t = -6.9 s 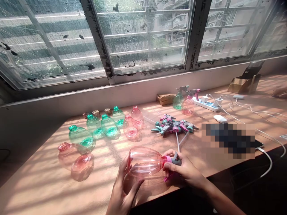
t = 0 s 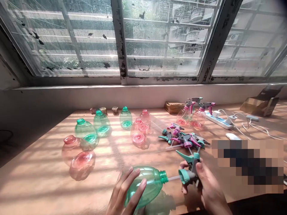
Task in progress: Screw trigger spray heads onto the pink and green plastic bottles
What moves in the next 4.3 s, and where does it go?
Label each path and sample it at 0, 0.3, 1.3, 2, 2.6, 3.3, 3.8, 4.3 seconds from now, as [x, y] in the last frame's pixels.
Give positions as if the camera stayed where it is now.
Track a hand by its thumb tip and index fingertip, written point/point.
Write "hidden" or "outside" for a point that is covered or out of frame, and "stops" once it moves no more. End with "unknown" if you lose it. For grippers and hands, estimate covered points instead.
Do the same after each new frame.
green plastic bottle: hidden [145, 181] [148, 174] [150, 175] [151, 176] [150, 180] stops
teal and grey trigger spray head: [190, 170] [181, 178] [189, 176] [195, 177] [195, 174] [195, 179] [195, 178] [194, 181]
right hand: [196, 160]/[183, 155] [177, 187]/[170, 175] [179, 189]/[173, 177] [181, 184]/[177, 177] [181, 183]/[178, 175] [182, 191]/[177, 180] [182, 189]/[177, 179] [181, 191]/[175, 179]

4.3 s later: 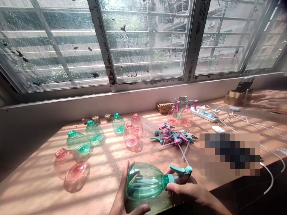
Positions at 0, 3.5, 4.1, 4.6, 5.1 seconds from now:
teal and grey trigger spray head: [181, 175] [179, 173] [180, 170] stops

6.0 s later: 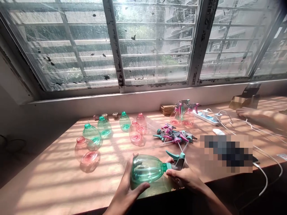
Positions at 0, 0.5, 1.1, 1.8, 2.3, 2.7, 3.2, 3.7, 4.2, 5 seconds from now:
green plastic bottle: [148, 168] [149, 169] [149, 169] [151, 166] [151, 167] [150, 166] [151, 162] [150, 166] [150, 165] [150, 162]
left hand: [145, 180]/[135, 154] [147, 182]/[133, 153] [145, 180]/[134, 154] [144, 178]/[135, 154] [144, 179]/[135, 154] [143, 177]/[138, 156] [141, 173]/[140, 160] [138, 169]/[137, 160] [140, 171]/[136, 159] [140, 171]/[139, 161]
right hand: [166, 170]/[166, 165] [165, 168]/[167, 167] [167, 168]/[165, 162] [168, 165]/[167, 163] [168, 166]/[168, 163] [168, 166]/[167, 163] [168, 164]/[169, 164] [166, 169]/[167, 167] stops

